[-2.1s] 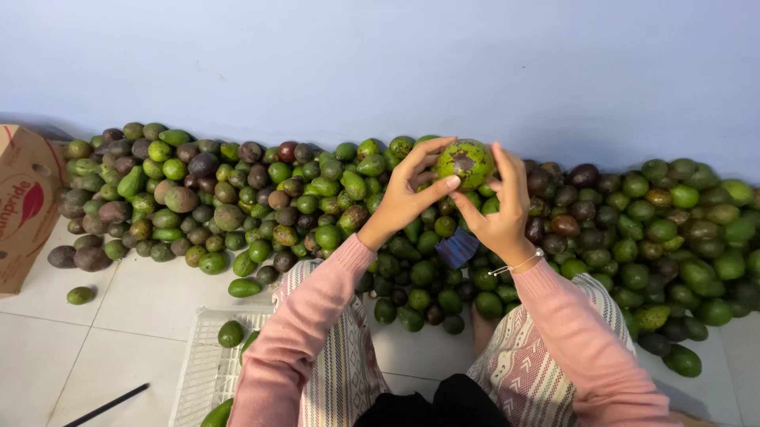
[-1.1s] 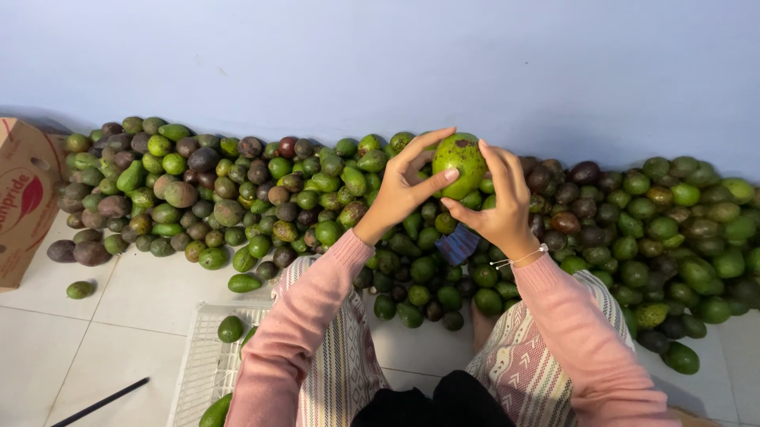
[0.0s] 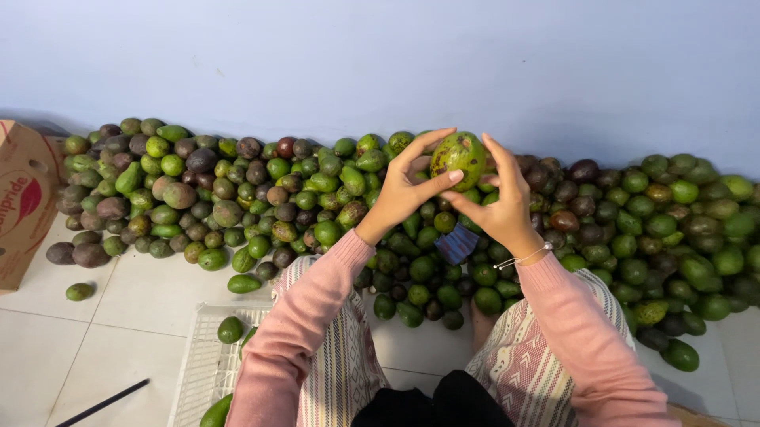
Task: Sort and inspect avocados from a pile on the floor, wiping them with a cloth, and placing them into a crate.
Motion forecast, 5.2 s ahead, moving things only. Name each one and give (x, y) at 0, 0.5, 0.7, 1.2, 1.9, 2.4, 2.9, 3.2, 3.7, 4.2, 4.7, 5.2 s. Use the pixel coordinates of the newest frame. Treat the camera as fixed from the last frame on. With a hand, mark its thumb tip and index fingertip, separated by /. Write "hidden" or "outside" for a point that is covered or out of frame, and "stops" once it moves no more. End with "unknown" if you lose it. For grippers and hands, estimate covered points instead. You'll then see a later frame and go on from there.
green avocado with brown blemishes: (458, 160) (466, 162) (469, 163) (465, 162) (461, 160) (462, 159) (462, 161) (455, 162) (465, 154) (458, 155) (429, 140) (418, 131)
left hand: (464, 173)/(454, 126) (459, 196)/(460, 134) (465, 199)/(466, 136) (460, 176)/(456, 129) (460, 173)/(455, 127) (464, 176)/(458, 126) (459, 179)/(455, 128) (451, 166)/(449, 124) (461, 170)/(452, 119) (458, 169)/(450, 125) (428, 143)/(421, 123) (410, 131)/(413, 115)
right hand: (448, 191)/(489, 134) (451, 194)/(491, 140) (459, 191)/(491, 138) (453, 187)/(489, 133) (450, 184)/(485, 146) (458, 183)/(497, 139) (443, 195)/(489, 141) (447, 182)/(475, 132) (461, 175)/(492, 131) (454, 181)/(485, 135) (461, 220)/(471, 220) (456, 242)/(468, 252)

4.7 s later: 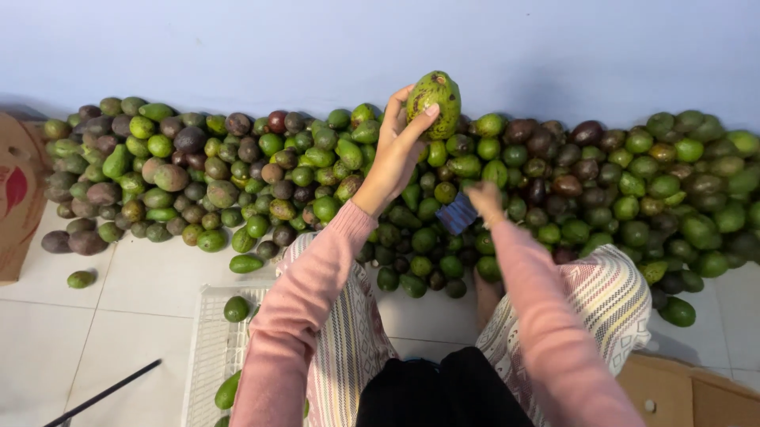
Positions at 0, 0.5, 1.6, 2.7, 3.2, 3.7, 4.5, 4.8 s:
green avocado with brown blemishes: (433, 104) (421, 95) (422, 107) (449, 118) (453, 129) (453, 120) (461, 116) (478, 132)
blue striped cloth: (457, 213) (453, 209) (487, 140) (554, 84) (553, 94) (583, 68) (554, 114) (579, 107)
left hand: (434, 107)/(424, 85) (413, 94)/(414, 77) (438, 113)/(418, 92) (456, 122)/(443, 93) (456, 122)/(458, 94) (458, 122)/(451, 92) (455, 112)/(463, 83) (490, 145)/(483, 100)
right hand: (463, 188)/(473, 187) (458, 211)/(470, 220) (473, 114)/(491, 106) (500, 121)/(478, 98) (494, 114)/(486, 96) (490, 105)/(484, 93) (482, 128)/(483, 107) (524, 117)/(511, 104)

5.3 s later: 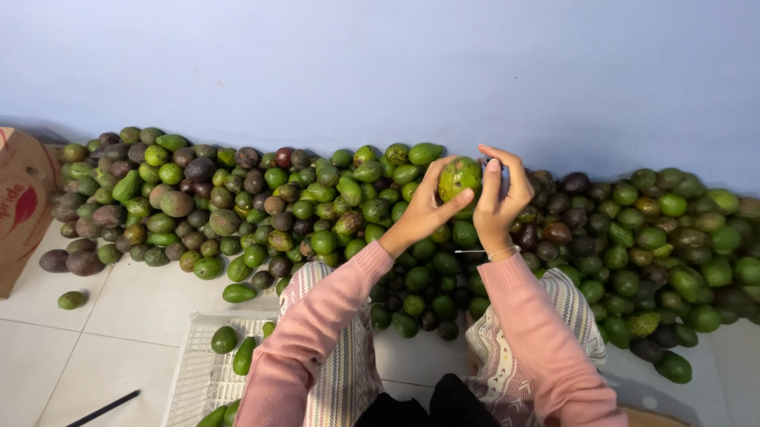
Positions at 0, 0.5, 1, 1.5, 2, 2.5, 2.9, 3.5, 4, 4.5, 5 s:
green avocado with brown blemishes: (460, 180) (458, 179) (453, 174) (455, 172) (456, 178) (459, 180) (451, 180) (459, 180) (454, 178) (445, 172) (443, 177)
blue striped cloth: (496, 179) (496, 179) (489, 178) (487, 178) (492, 180) (493, 179) (488, 186) (496, 180) (491, 182) (479, 187) (479, 187)
left hand: (470, 194)/(461, 157) (472, 196)/(461, 151) (460, 182)/(450, 149) (461, 175)/(451, 152) (464, 182)/(456, 155) (457, 186)/(457, 167) (466, 192)/(458, 161) (458, 181)/(458, 158) (451, 171)/(452, 153) (444, 174)/(443, 147) (455, 183)/(444, 149)
right hand: (495, 160)/(481, 154) (496, 156)/(484, 146) (490, 157)/(477, 153) (489, 157)/(479, 147) (491, 160)/(478, 157) (492, 159)/(481, 158) (481, 166)/(475, 171) (493, 157)/(488, 159) (488, 160)/(482, 159) (479, 165)/(472, 163) (477, 165)/(468, 168)

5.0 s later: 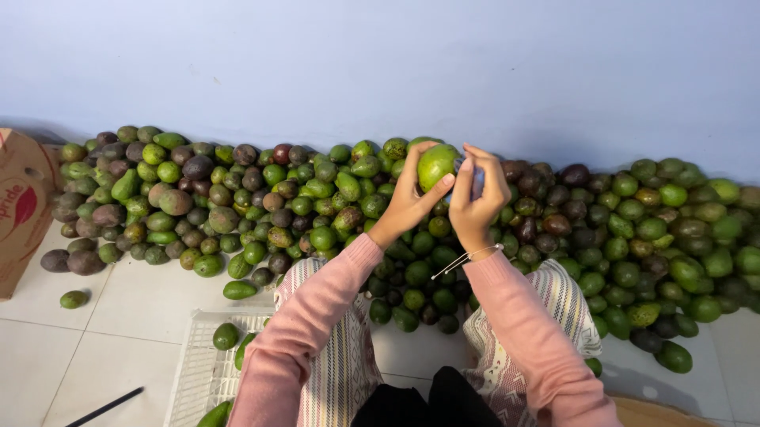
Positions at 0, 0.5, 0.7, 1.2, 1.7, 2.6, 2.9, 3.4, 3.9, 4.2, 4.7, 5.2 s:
green avocado with brown blemishes: (438, 170) (444, 167) (446, 171) (453, 178) (449, 173) (436, 165) (446, 167) (446, 172) (447, 170) (440, 164) (441, 169) (449, 175)
blue striped cloth: (474, 179) (480, 176) (482, 172) (481, 174) (490, 176) (469, 185) (485, 166) (485, 167) (487, 170) (470, 183) (481, 180) (484, 172)
left hand: (451, 176)/(439, 141) (444, 169)/(438, 144) (459, 182)/(436, 136) (468, 191)/(458, 142) (447, 169)/(444, 149) (447, 169)/(436, 137) (451, 175)/(433, 138) (457, 181)/(443, 140) (448, 172)/(448, 144) (453, 172)/(439, 140) (459, 175)/(448, 144) (464, 187)/(456, 148)
right hand: (471, 157)/(463, 160) (480, 153)/(470, 165) (484, 148)/(473, 167) (475, 141)/(471, 162) (487, 152)/(476, 163) (462, 166)/(457, 176) (484, 148)/(481, 162) (484, 145)/(480, 160) (485, 148)/(478, 159) (464, 163)/(460, 178) (473, 156)/(472, 170) (480, 147)/(476, 162)

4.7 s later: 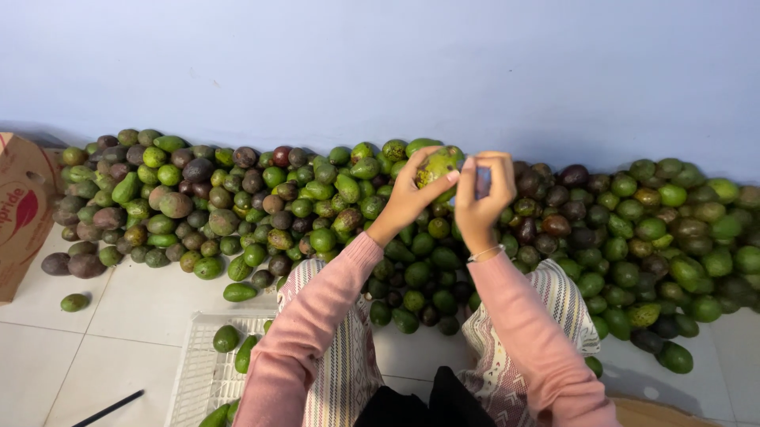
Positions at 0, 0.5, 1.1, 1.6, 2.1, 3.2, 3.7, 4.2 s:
green avocado with brown blemishes: (439, 171) (447, 176) (448, 167) (448, 169) (448, 167) (352, 149) (223, 364) outside
blue striped cloth: (479, 181) (482, 174) (490, 169) (487, 169) (487, 170) (429, 187) (457, 245) (465, 240)
left hand: (457, 176)/(446, 146) (462, 188)/(454, 150) (450, 175)/(444, 142) (454, 174)/(443, 142) (452, 172)/(444, 143) (350, 138)/(351, 136) (214, 352)/(213, 349) outside
right hand: (471, 158)/(469, 172) (478, 149)/(474, 163) (485, 153)/(476, 165) (489, 151)/(480, 162) (484, 149)/(476, 161) (420, 170)/(425, 174) (433, 219)/(445, 218) (427, 228)/(434, 225)

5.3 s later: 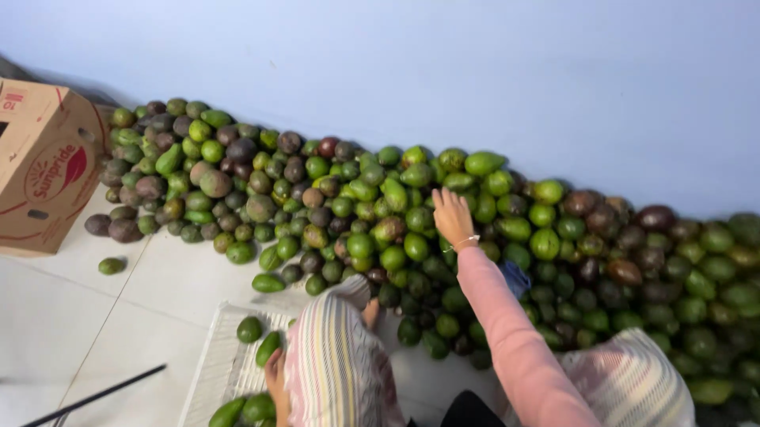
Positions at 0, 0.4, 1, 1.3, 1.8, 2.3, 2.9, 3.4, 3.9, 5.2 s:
green pear-shaped avocado: (416, 176) (414, 179) (480, 163) (548, 275) (561, 267) (562, 223) (568, 216) (555, 208) (571, 224) (580, 235)
left hand: (282, 356)/(278, 351) (269, 343)/(267, 337) (333, 230)/(323, 197) (520, 332)/(573, 328) (557, 303)/(566, 238) (557, 256)/(558, 190) (562, 238)/(560, 182) (542, 208)/(544, 163) (570, 257)/(575, 199) (578, 270)/(590, 203)
right hand: (436, 212)/(434, 189) (427, 188)/(406, 169) (470, 179)/(500, 146) (520, 289)/(573, 237) (532, 297)/(580, 265) (537, 238)/(592, 212) (543, 227)/(593, 206) (542, 229)/(546, 212) (550, 242)/(592, 210) (541, 246)/(607, 216)

